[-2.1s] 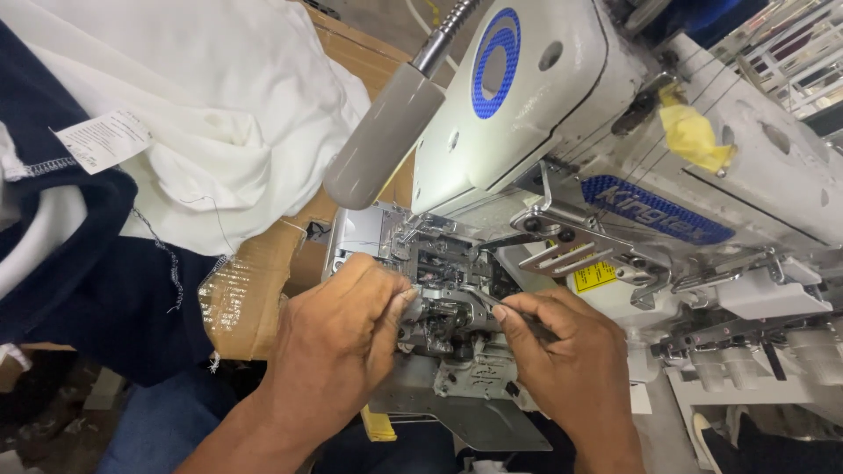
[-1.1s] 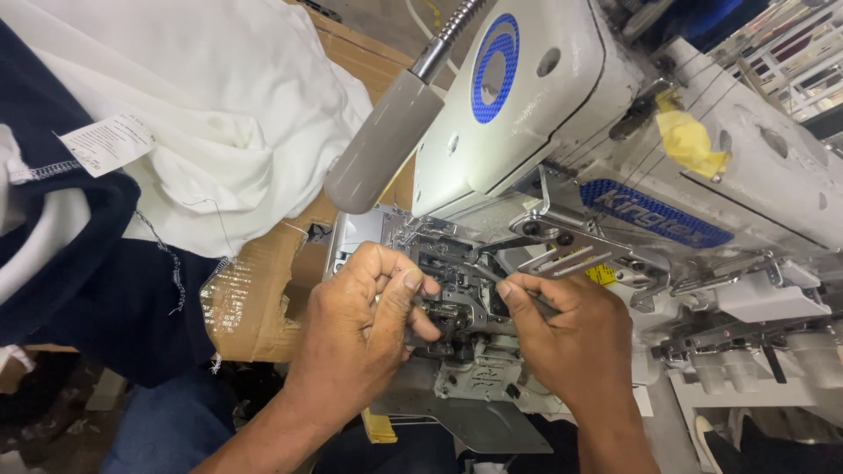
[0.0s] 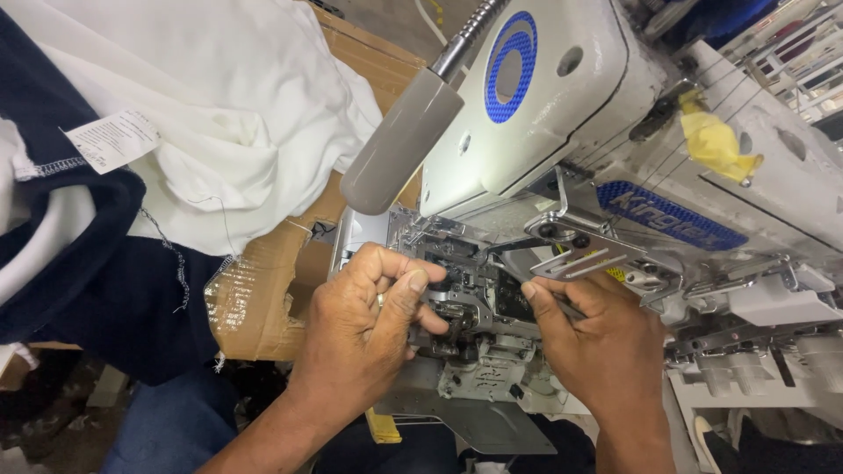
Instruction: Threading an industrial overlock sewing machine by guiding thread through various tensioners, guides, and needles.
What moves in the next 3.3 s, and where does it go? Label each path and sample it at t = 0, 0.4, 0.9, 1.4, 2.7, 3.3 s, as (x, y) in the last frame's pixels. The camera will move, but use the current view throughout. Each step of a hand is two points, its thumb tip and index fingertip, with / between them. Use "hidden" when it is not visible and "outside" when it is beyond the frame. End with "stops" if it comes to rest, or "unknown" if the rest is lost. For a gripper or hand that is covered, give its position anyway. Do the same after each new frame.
metal tweezers: (537, 287) (485, 297) (544, 331) (484, 440) (494, 463) (478, 472)
thin dark sewing thread: (448, 273) (428, 285) hidden hidden hidden hidden
left hand: (422, 273)/(438, 280) (400, 278)/(405, 295) (351, 346)/(363, 377) (251, 470)/outside (244, 216)/(254, 196) outside
right hand: (532, 294)/(536, 285) (499, 299)/(497, 303) (547, 340)/(547, 329) (425, 426)/(415, 404) (455, 438)/(438, 413) (435, 455)/(417, 461)

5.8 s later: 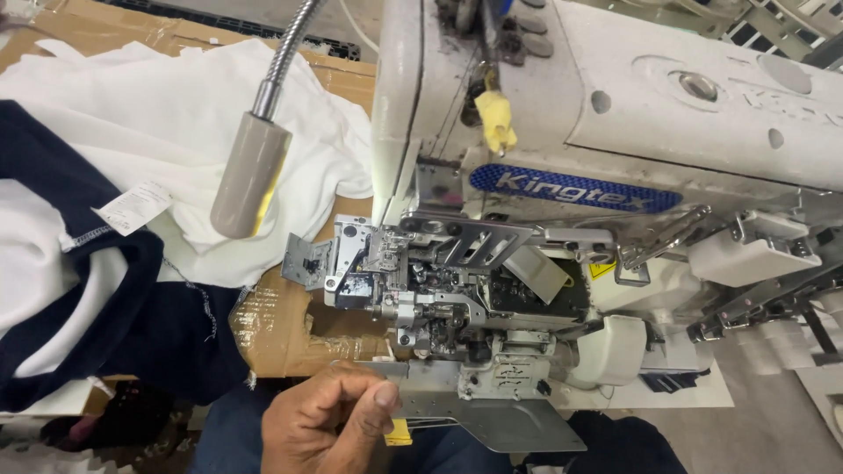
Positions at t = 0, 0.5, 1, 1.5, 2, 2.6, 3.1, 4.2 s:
metal tweezers: hidden hidden hidden (439, 267) (434, 277) (424, 273) stops
left hand: (390, 379)/(396, 406) (386, 380)/(396, 400) (366, 377)/(376, 406) (368, 377)/(378, 405) (363, 375)/(370, 396) (364, 371)/(376, 389) (366, 369)/(374, 394) (364, 362)/(371, 384)

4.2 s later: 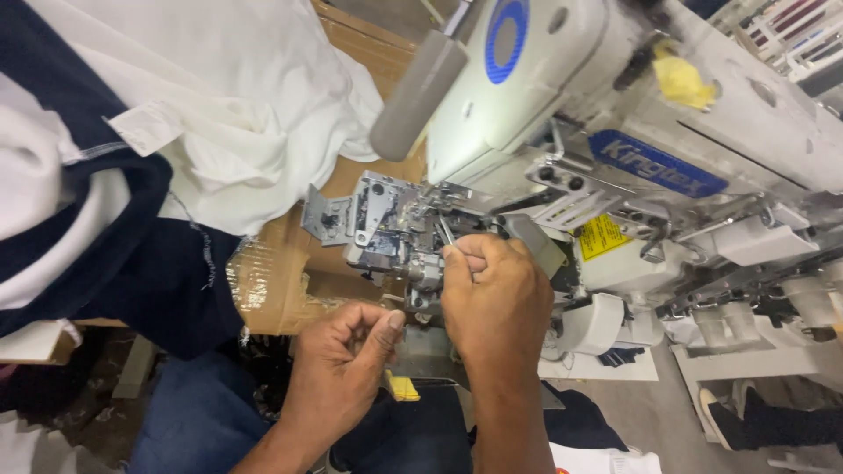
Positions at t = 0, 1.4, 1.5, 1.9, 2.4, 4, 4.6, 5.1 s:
metal tweezers: (448, 236) (486, 226) (481, 229) (472, 216) hidden (473, 214) (464, 217) (472, 248)
right hand: (452, 250)/(454, 250) (500, 234)/(503, 239) (494, 228)/(497, 238) (471, 222)/(486, 217) (539, 187)/(486, 199) (494, 216)/(475, 219) (474, 225)/(485, 249) (487, 261)/(491, 259)

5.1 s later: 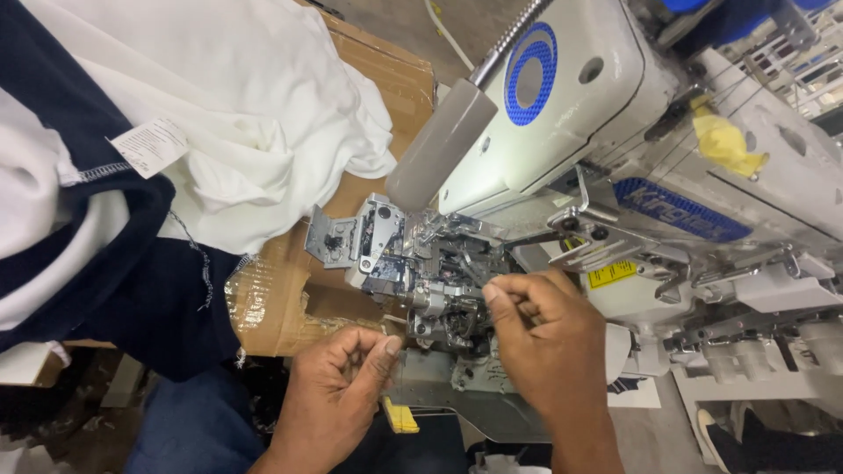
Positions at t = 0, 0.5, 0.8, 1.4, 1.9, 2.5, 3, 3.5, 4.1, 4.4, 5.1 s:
metal tweezers: (477, 276) (459, 268) (455, 264) (449, 265) (446, 255) (448, 268) (444, 250) (447, 260) (453, 272) (490, 258) (474, 235)
right hand: (492, 291)/(496, 288) (469, 283)/(476, 288) (465, 279)/(472, 283) (450, 281)/(455, 301) (446, 272)/(449, 289) (448, 280)/(453, 293) (446, 265)/(447, 285) (450, 270)/(451, 290) (461, 283)/(472, 307) (501, 263)/(496, 275) (520, 252)/(483, 241)

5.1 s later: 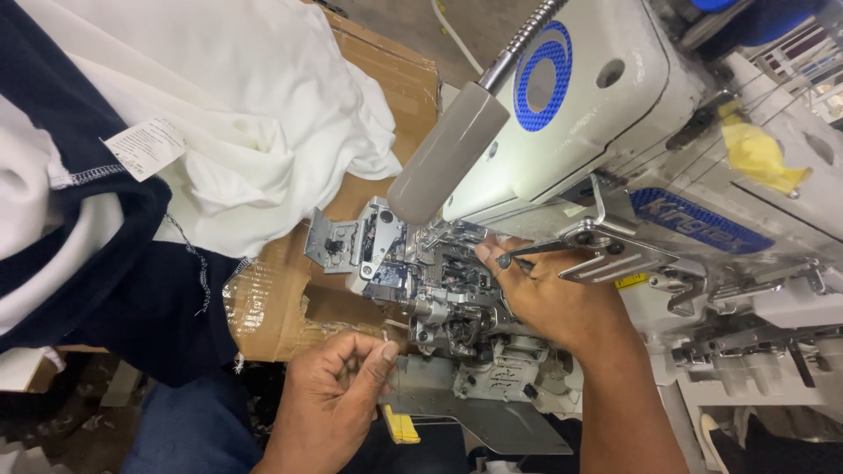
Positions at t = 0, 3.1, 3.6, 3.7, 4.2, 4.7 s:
metal tweezers: (477, 241) hidden hidden hidden hidden (540, 406)
left hand: (390, 348)/(394, 373) (455, 327)/(456, 320) (489, 315)/(463, 298) (478, 315)/(450, 316) (452, 418)/(430, 440) (438, 426)/(428, 461)

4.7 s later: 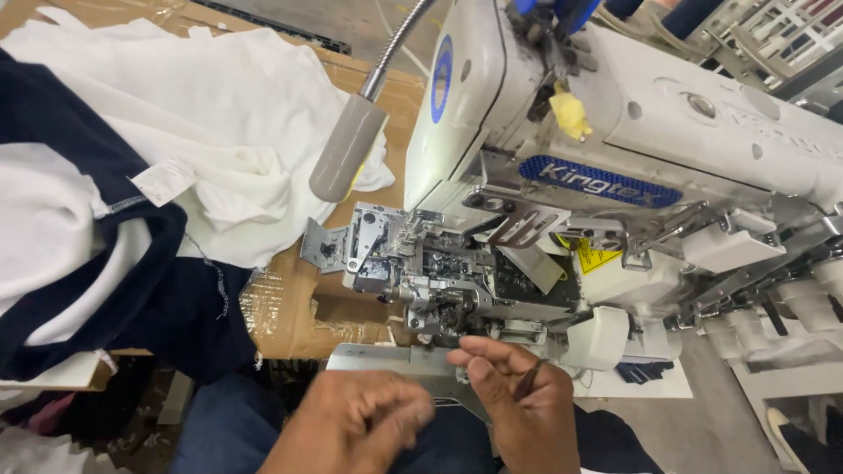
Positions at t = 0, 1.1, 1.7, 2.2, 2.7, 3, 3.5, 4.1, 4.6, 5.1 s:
metal tweezers: (526, 382) (524, 388) (526, 388) (524, 374) (442, 343) (445, 376) (451, 434) (495, 420) (479, 432) hidden
thin dark sewing thread: hidden hidden (439, 361) (450, 389) hidden hidden hidden hidden hidden hidden
left hand: (423, 401)/(416, 433) (208, 350)/(175, 305) (413, 353)/(412, 365) (435, 399)/(436, 413) outside/(406, 473) (399, 384)/(406, 360) (328, 346)/(334, 310) (399, 446)/(404, 437) (319, 435)/(295, 431) (406, 417)/(392, 375)
right hand: (475, 359)/(460, 343) (460, 376)/(455, 370) (467, 372)/(462, 356) (474, 361)/(468, 346) (413, 326)/(413, 322) (425, 379)/(418, 396) (408, 404)/(386, 389) (447, 418)/(424, 401) (439, 396)/(416, 393) (466, 426)/(468, 425)

